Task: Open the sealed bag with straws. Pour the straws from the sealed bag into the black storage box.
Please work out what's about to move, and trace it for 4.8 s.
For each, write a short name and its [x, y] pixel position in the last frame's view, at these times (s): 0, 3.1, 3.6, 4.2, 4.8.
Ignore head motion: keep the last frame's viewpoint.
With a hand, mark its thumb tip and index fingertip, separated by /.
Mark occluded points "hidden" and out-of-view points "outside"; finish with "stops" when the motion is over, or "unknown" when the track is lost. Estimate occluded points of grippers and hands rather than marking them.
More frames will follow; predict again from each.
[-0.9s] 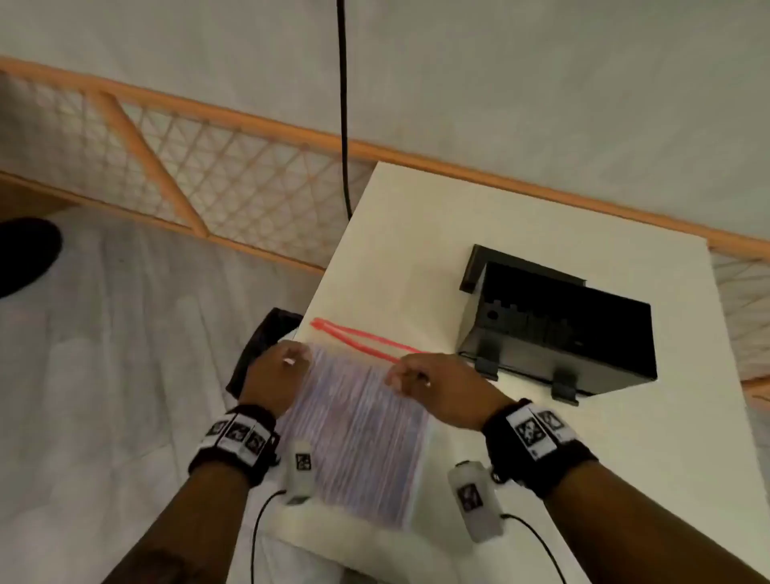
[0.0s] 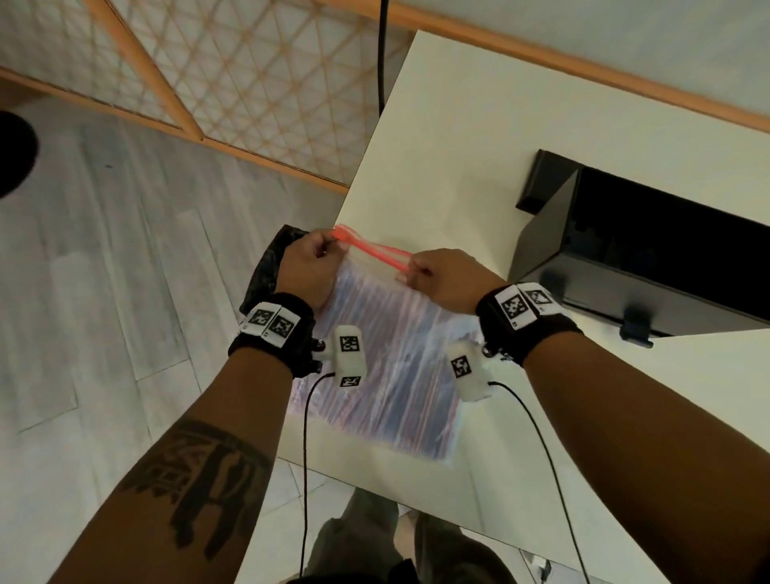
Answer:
clear plastic bag with red zipper: [379, 352] [409, 347] [416, 346] [664, 245] [736, 207]
bundle of pink and blue striped straws: [378, 364] [418, 306] [426, 300] [702, 244] [715, 237]
left hand: [342, 243]/[350, 242] [428, 388]/[406, 338] [419, 408]/[406, 365] outside/[593, 251] [750, 136]/[702, 172]
right hand: [399, 273]/[424, 288] [414, 381]/[421, 340] [420, 378]/[429, 352] [558, 253]/[550, 225] [702, 179]/[626, 175]

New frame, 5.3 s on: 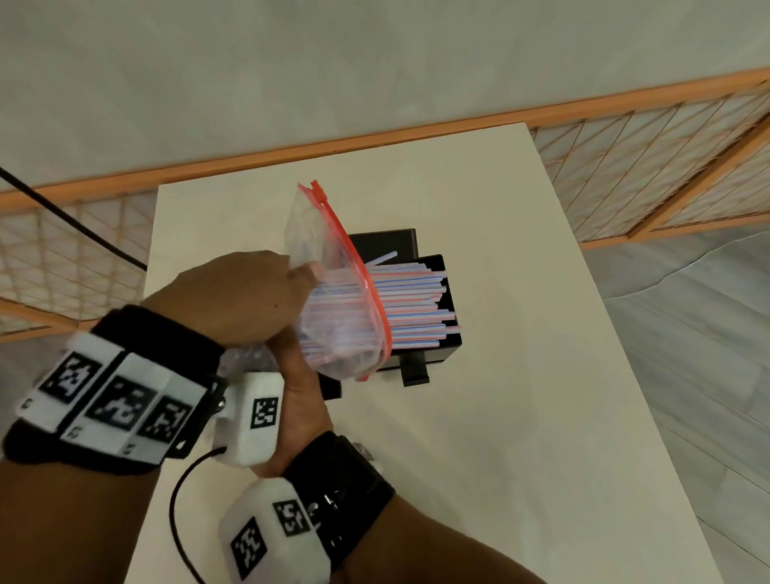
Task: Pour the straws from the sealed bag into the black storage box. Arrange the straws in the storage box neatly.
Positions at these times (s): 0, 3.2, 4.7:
clear plastic bag with red zipper: [331, 307] [176, 417] [139, 417]
bundle of pink and blue striped straws: [373, 308] [342, 315] [337, 312]
left hand: [322, 262]/[290, 302] [149, 428]/[155, 428] [268, 273]/[274, 260]
right hand: [255, 326]/[222, 350] [165, 467]/[223, 412] [333, 385]/[329, 259]

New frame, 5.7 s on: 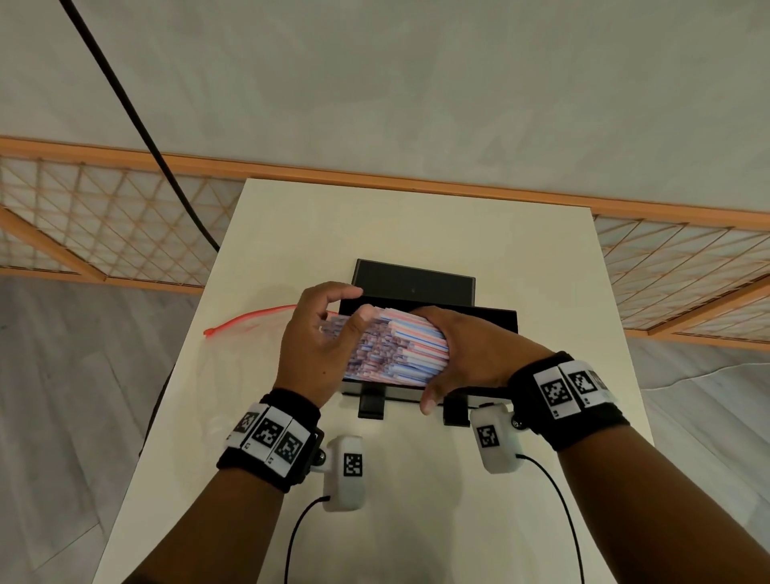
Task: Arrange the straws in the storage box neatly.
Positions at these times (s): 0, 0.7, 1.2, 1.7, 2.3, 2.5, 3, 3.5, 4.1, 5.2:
bundle of pink and blue striped straws: [407, 346] [402, 344] [403, 344] [402, 344] [400, 343] [400, 343] [394, 339] stops
left hand: [364, 305]/[356, 291] [384, 333]/[366, 294] [386, 335]/[364, 291] [399, 338]/[352, 287] [400, 337]/[349, 290] [401, 339]/[365, 299] [401, 351]/[369, 302] [401, 356]/[365, 296] [398, 353]/[363, 295] [405, 349]/[366, 294]
right hand: [420, 408]/[404, 327] [413, 410]/[396, 328] [408, 406]/[390, 323] [404, 409]/[396, 324] [397, 405]/[396, 312] [398, 406]/[395, 312] [399, 402]/[387, 326] [397, 401]/[381, 323] [395, 398]/[378, 321] [384, 397]/[382, 324]

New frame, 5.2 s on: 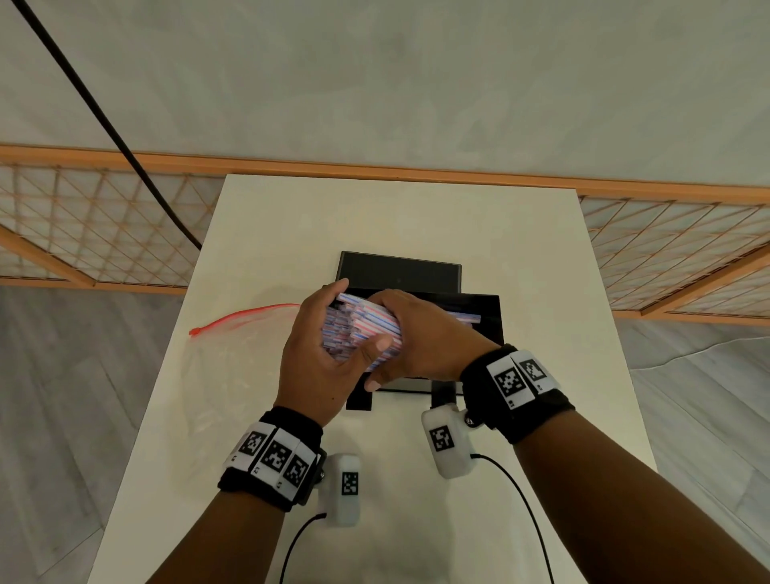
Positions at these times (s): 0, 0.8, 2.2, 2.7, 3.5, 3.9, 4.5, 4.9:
left hand: [383, 338]/[345, 284] [384, 332]/[347, 281] [372, 327]/[327, 278] [380, 334]/[343, 289] [377, 335]/[345, 289] [373, 333]/[342, 287] [372, 336]/[345, 294] [368, 337]/[337, 291]
right hand: [367, 388]/[364, 315] [375, 381]/[357, 321] [365, 389]/[352, 310] [369, 395]/[382, 309] [363, 387]/[351, 332] [363, 384]/[350, 336] [358, 384]/[347, 328] [368, 378]/[372, 303]

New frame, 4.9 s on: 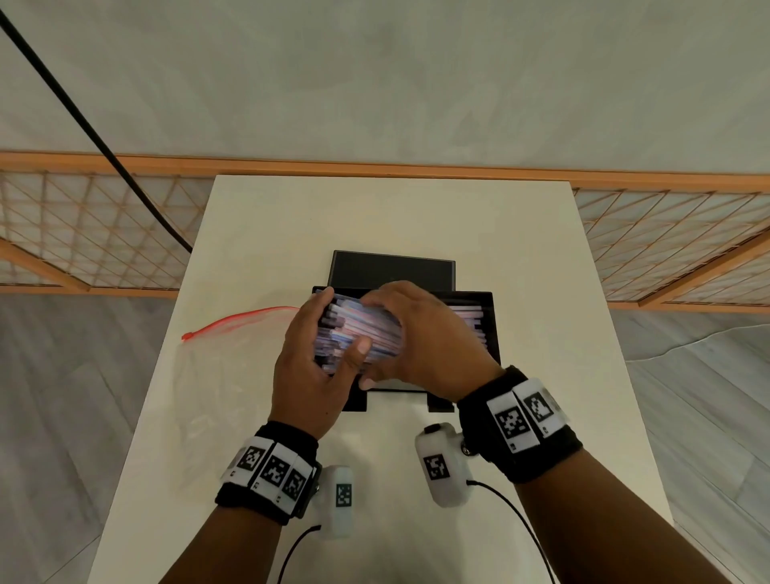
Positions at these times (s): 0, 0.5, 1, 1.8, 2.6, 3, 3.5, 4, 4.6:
bundle of pink and blue striped straws: [375, 332] [408, 322] [409, 318] [408, 317] [410, 318] [412, 320] stops
left hand: [359, 338]/[327, 292] [355, 330]/[335, 294] [352, 327]/[341, 295] [342, 322]/[343, 299] [326, 325]/[336, 303] [325, 327]/[335, 304] [335, 338]/[341, 315] [329, 339]/[338, 312] [328, 342]/[338, 317]
right hand: [360, 380]/[363, 303] [355, 394]/[356, 335] [344, 404]/[337, 343] [336, 399]/[333, 334] [334, 396]/[329, 328] [327, 388]/[328, 318] [331, 381]/[335, 328] [335, 382]/[333, 331] [333, 380]/[337, 324]

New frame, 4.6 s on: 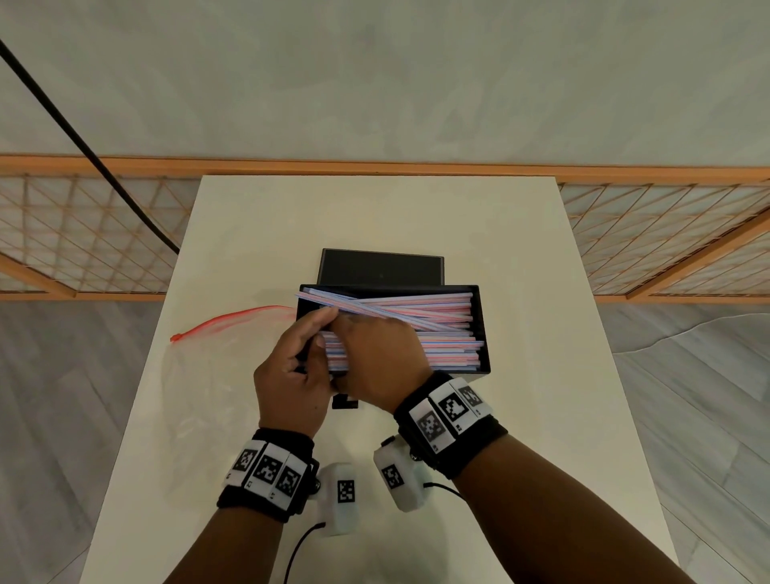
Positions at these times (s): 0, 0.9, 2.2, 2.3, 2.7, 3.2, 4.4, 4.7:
bundle of pink and blue striped straws: [399, 320] [370, 333] [367, 335] [368, 335] [366, 337] [372, 335] [384, 337] [384, 335]
left hand: [316, 338]/[326, 313] [328, 314]/[318, 285] [317, 319]/[325, 295] [316, 321]/[322, 296] [315, 333]/[333, 313] [313, 293]/[318, 281] [347, 368]/[356, 318] [341, 354]/[350, 323]
right hand: [323, 376]/[326, 321] [338, 350]/[371, 307] [334, 371]/[355, 321] [335, 370]/[354, 315] [343, 368]/[358, 318] [385, 330]/[397, 315] [429, 354]/[416, 319] [425, 349]/[418, 316]

